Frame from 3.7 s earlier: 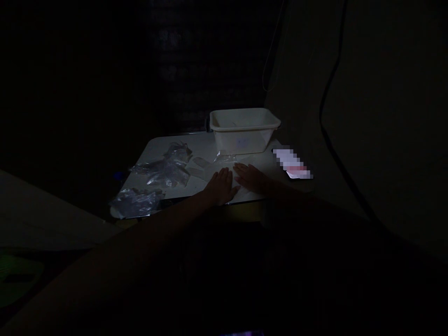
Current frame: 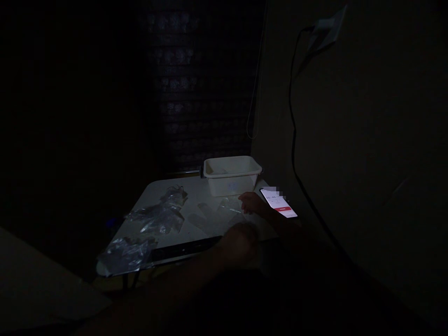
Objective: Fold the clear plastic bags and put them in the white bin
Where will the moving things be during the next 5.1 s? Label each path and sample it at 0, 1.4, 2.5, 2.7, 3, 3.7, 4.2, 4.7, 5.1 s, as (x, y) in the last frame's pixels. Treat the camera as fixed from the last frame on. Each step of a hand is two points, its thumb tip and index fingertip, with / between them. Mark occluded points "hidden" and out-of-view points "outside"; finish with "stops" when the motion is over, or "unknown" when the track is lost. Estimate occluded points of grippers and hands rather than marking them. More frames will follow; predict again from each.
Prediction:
left hand: (256, 252)/(255, 248) (235, 232)/(235, 216) unknown
right hand: (241, 201)/(237, 205) (245, 233)/(240, 210) (242, 240)/(236, 212) (239, 225)/(237, 205) (244, 210)/(239, 205) (248, 196)/(241, 193) (233, 203)/(233, 204) (226, 195)/(223, 191) (237, 197)/(233, 197)

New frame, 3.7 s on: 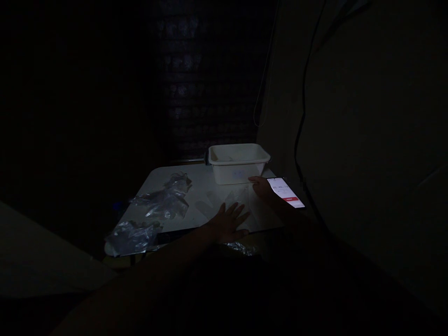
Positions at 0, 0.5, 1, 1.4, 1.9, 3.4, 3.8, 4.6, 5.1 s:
clear plastic bag: (237, 209) (233, 209) (234, 208) (234, 205) (232, 205) (232, 208) (234, 211) (227, 192) (227, 197)
right hand: (254, 185)/(247, 181) (238, 190)/(238, 192) (231, 183)/(228, 179) (243, 185)/(238, 185) (236, 199)/(238, 201) (238, 194)/(236, 198) (247, 198)/(241, 201) (244, 202)/(243, 206) (244, 201)/(242, 198)

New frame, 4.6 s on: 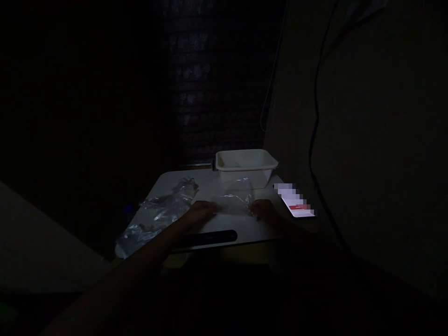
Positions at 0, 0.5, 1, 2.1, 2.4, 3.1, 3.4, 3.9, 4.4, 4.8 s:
clear plastic bag: (234, 198) (234, 202) (232, 204) (232, 209) stops
left hand: (220, 207)/(217, 212) (218, 210)/(219, 211) (219, 212)/(214, 213) (215, 217)/(214, 214) (215, 219)/(215, 218) (235, 217)/(231, 205) (232, 219)/(223, 203) (234, 214)/(230, 203) (226, 212)/(217, 201) (247, 230)/(244, 231)
right hand: (251, 208)/(250, 212) (251, 207)/(249, 204) (252, 209)/(249, 204) (252, 218)/(246, 210) (255, 219)/(248, 206) (237, 214)/(235, 203) (242, 216)/(242, 202) (241, 210)/(238, 200) (250, 211)/(247, 201) (257, 205)/(250, 200)

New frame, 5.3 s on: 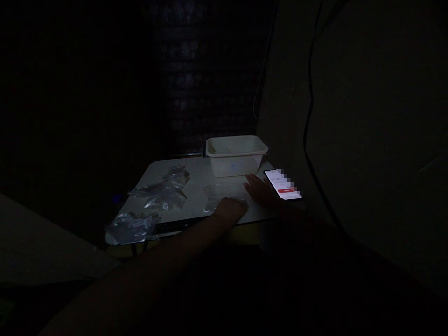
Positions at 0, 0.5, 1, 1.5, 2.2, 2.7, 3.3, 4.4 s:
clear plastic bag: (225, 195) (226, 196) (225, 188) (223, 197) (225, 188) (228, 199) (226, 198) (235, 201)
left hand: (242, 212)/(239, 213) (242, 213)/(240, 214) (213, 173)/(222, 175) (214, 186)/(216, 187) (213, 189)/(215, 186) (210, 194)/(214, 196) (223, 204)/(223, 192) (224, 206)/(223, 195)
right hand: (247, 188)/(244, 184) (248, 190)/(244, 185) (256, 172)/(243, 182) (236, 194)/(233, 193) (243, 188)/(237, 185) (245, 191)/(241, 190) (224, 198)/(221, 189) (252, 199)/(246, 195)

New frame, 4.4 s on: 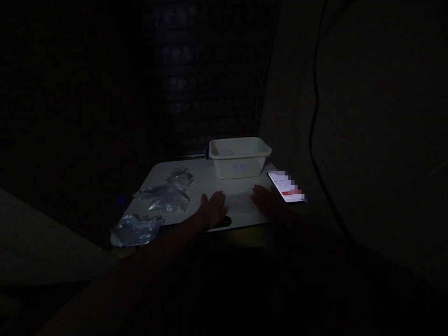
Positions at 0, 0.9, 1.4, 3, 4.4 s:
clear plastic bag: (237, 203) (230, 195) (226, 184) (228, 190) (226, 202)
left hand: (227, 208)/(226, 196) (228, 195)/(228, 196) (221, 186)/(221, 185) (219, 189)/(222, 185) (229, 205)/(227, 193)
right hand: (255, 201)/(249, 196) (232, 187)/(231, 186) unknown

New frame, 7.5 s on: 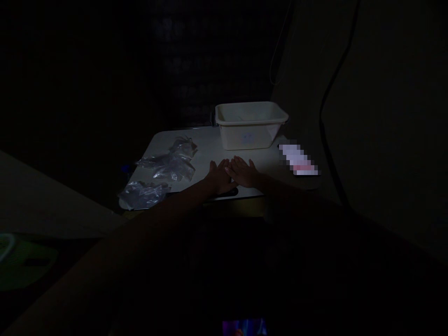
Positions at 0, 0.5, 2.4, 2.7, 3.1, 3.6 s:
clear plastic bag: (231, 174) (235, 165) (231, 153) (235, 154) (240, 159) (254, 158)
left hand: (239, 182)/(237, 164) (238, 170)/(231, 170) (225, 154)/(223, 156) (228, 159)/(224, 161) (234, 160)/(229, 164) (216, 125)/(219, 139)
right hand: (226, 169)/(230, 161) (237, 159)/(235, 159) (237, 153)/(237, 155) (240, 153)/(242, 154) (248, 157)/(252, 161) (266, 155)/(264, 159)

